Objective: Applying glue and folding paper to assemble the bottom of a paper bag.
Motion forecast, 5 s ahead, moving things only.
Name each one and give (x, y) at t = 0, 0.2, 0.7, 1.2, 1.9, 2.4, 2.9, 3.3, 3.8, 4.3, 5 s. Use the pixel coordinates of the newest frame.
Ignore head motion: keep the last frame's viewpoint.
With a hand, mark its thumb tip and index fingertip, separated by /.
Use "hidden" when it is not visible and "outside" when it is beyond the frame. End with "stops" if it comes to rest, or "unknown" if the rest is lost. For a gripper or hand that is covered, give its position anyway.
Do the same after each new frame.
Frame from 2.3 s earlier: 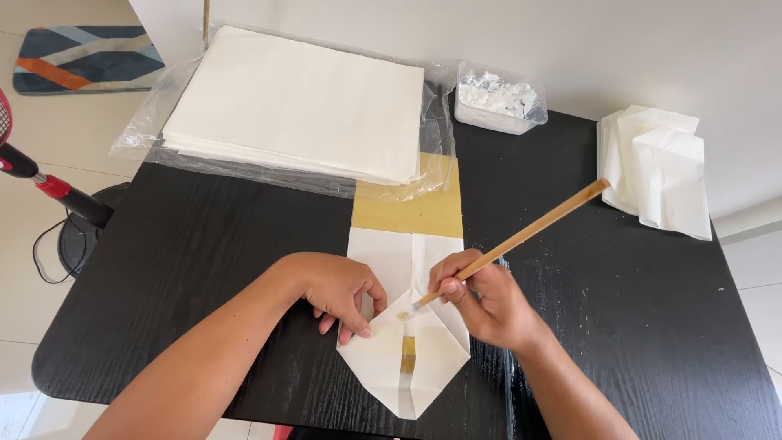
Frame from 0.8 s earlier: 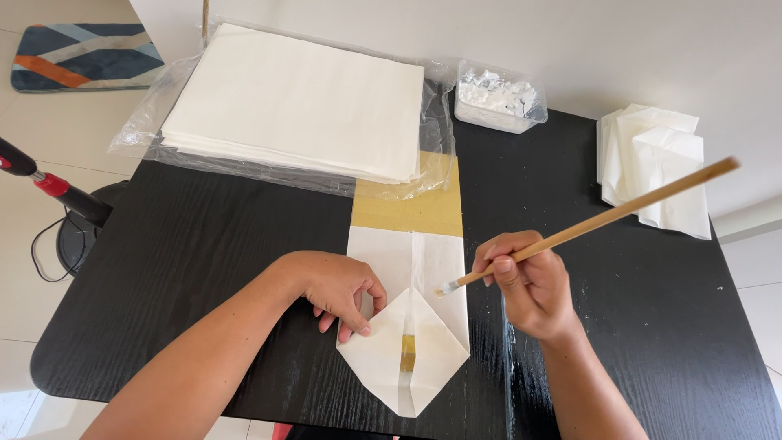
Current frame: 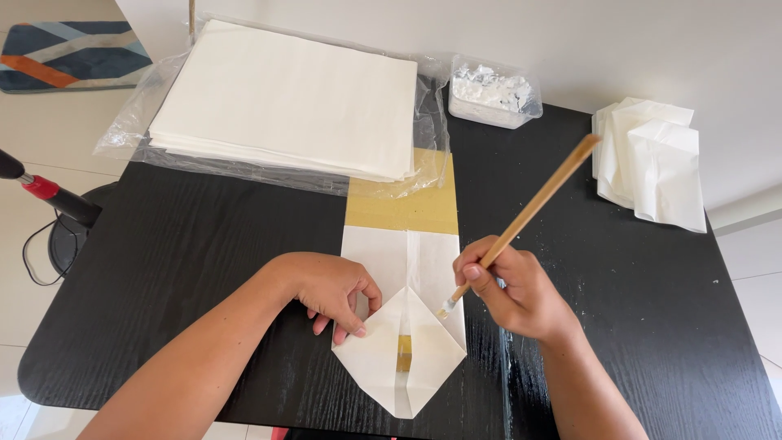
wooden-handled glue brush: (519, 225) (508, 228) (518, 227) (532, 226) (662, 141) (552, 107) (542, 126) stops
left hand: (358, 333)/(367, 327) (359, 335)/(368, 326) (358, 332)/(367, 327) (358, 331)/(366, 327) (365, 328)/(370, 330) (372, 330)/(359, 329) (366, 327)/(369, 325) (370, 331)/(363, 331) (382, 331)/(361, 323) (378, 338)/(372, 334) (385, 408)/(395, 340)
right hand: (468, 264)/(457, 270) (456, 273)/(448, 279) (464, 266)/(452, 270) (470, 265)/(459, 270) (605, 120)/(581, 125) (533, 96)/(529, 93) (528, 150)/(555, 129) (433, 343)/(437, 290) (414, 340)/(416, 301) (421, 351)/(410, 331) (447, 367)/(396, 344)

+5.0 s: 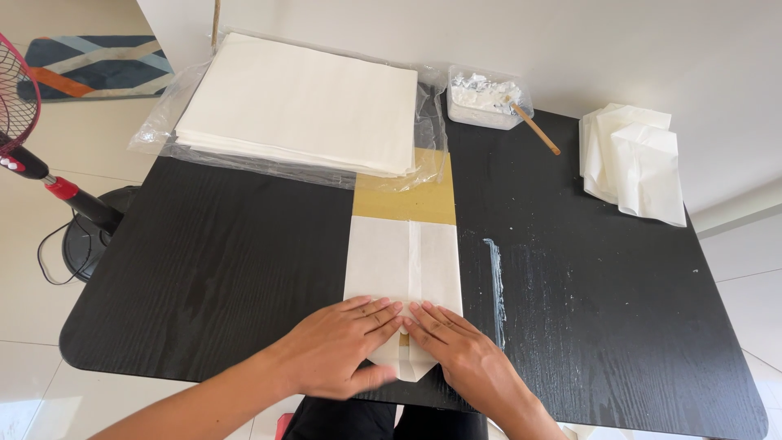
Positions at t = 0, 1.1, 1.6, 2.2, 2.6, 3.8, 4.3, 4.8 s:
wooden-handled glue brush: (533, 126) (533, 126) (533, 126) (533, 126) (533, 126) (563, 110) (592, 101) (646, 133)
white paper bag with yellow cardboard insert: (403, 266) (401, 303) (401, 302) (402, 298) (402, 286) (396, 285) (402, 279) (403, 282)
left hand: (394, 374)/(402, 317) (371, 404)/(400, 373) (379, 412)/(402, 390) (396, 374)/(382, 363) (399, 345)/(392, 339) (425, 334)/(408, 307) (417, 323)/(411, 306) (393, 394)/(393, 390)
right hand: (450, 341)/(404, 319) (420, 413)/(399, 373) (416, 414)/(408, 378) (410, 384)/(414, 355) (409, 359)/(413, 339) (562, 109)/(558, 105) (602, 97)/(589, 100) (677, 115)/(673, 126)

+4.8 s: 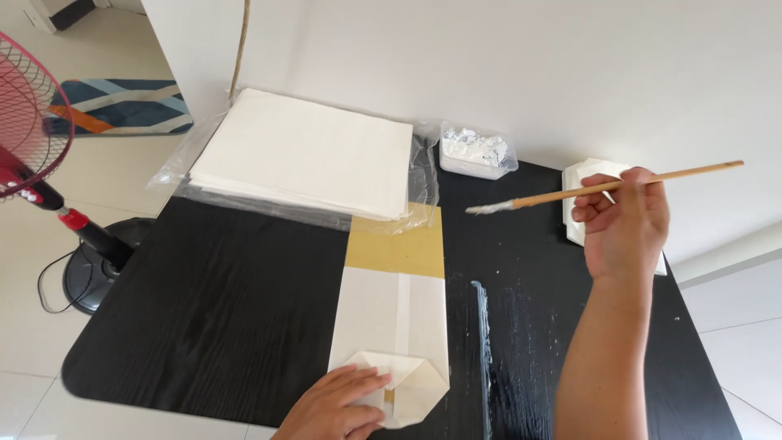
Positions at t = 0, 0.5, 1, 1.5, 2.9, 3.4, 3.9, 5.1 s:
wooden-handled glue brush: (605, 187) (513, 362) (503, 378) (502, 381) (479, 377) (506, 366) (502, 368) (493, 344)
left hand: (378, 428)/(378, 424) outside/(379, 431) outside/(368, 433) outside outside/(401, 374) stops
right hand: (629, 172)/(626, 182) (513, 355)/(516, 332) (504, 375)/(507, 351) (506, 377)/(508, 351) (481, 374)/(482, 350) (501, 365)/(504, 341) (499, 367)/(502, 342) (483, 346)/(492, 348)

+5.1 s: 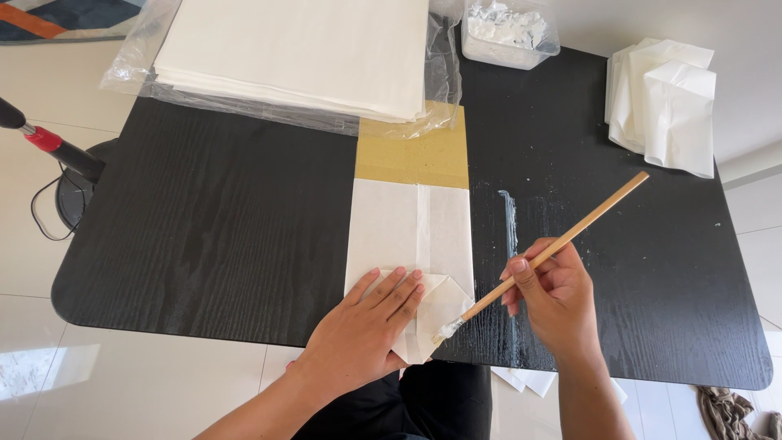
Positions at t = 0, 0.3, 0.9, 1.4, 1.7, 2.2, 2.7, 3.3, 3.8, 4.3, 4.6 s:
wooden-handled glue brush: (541, 257) (524, 266) (558, 259) (562, 267) (550, 276) (542, 278) (550, 284) (569, 285) (566, 288) (580, 293) (530, 302)
left hand: (415, 354)/(423, 287) (412, 355)/(423, 287) (416, 355)/(423, 288) (419, 355)/(421, 284) (418, 357)/(420, 284) (424, 371)/(419, 283) (420, 372)/(420, 282) (418, 369)/(420, 282) (419, 373)/(420, 281) (400, 364)/(393, 292) (396, 361)/(383, 286)
right hand: (516, 259)/(526, 261) (505, 264)/(513, 268) (526, 263)/(539, 264) (526, 275)/(540, 275) (515, 281)/(531, 283) (509, 283)/(523, 284) (513, 288)/(527, 289) (525, 287)/(538, 292) (526, 288)/(537, 293) (544, 286)/(555, 296) (497, 297)/(506, 306)

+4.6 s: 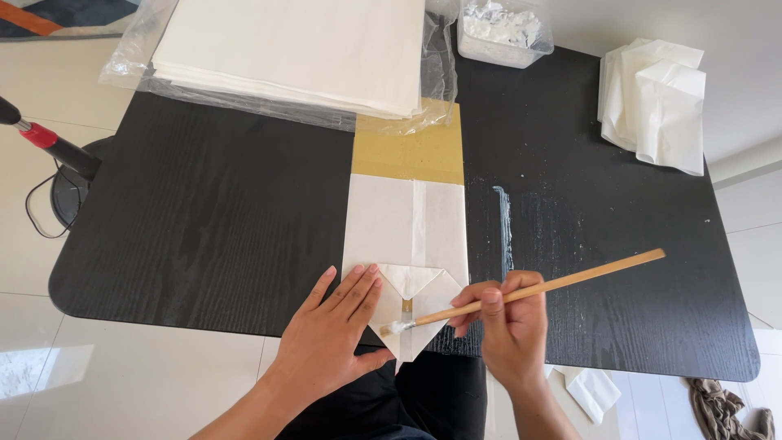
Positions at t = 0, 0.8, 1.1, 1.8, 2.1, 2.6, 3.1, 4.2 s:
wooden-handled glue brush: (523, 292) (591, 301) (570, 296) (536, 299) (553, 305) (559, 302) (560, 298) (570, 297)
right hand: (491, 288)/(500, 296) (542, 296)/(555, 299) (492, 304)/(490, 298) (466, 303)/(465, 311) (481, 305)/(477, 312) (479, 306)/(478, 313) (495, 301)/(492, 309) (498, 303)/(492, 312)

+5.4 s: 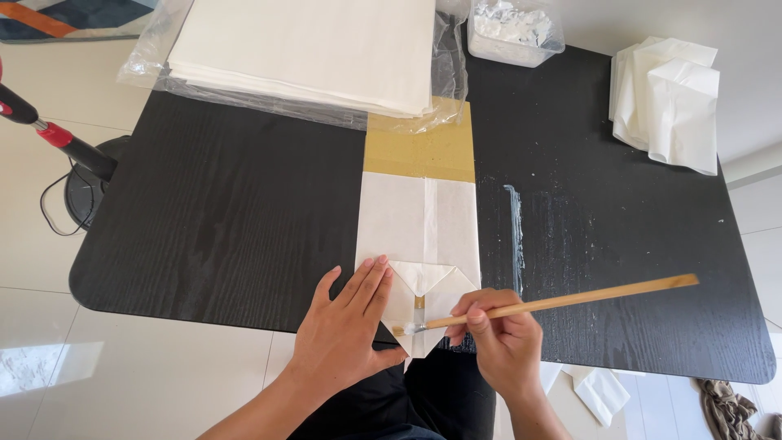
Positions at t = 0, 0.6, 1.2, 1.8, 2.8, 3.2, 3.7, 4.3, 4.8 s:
wooden-handled glue brush: (546, 304) (560, 309) (571, 319) (570, 323) (580, 326) (587, 321) (564, 305) (549, 292) (567, 297)
right hand: (475, 310)/(467, 313) (497, 312)/(488, 318) (503, 319)/(497, 324) (505, 324)/(498, 328) (523, 322)/(511, 330) (528, 321)/(517, 329) (512, 309)/(505, 320) (492, 294)/(484, 303) (517, 302)/(511, 312)

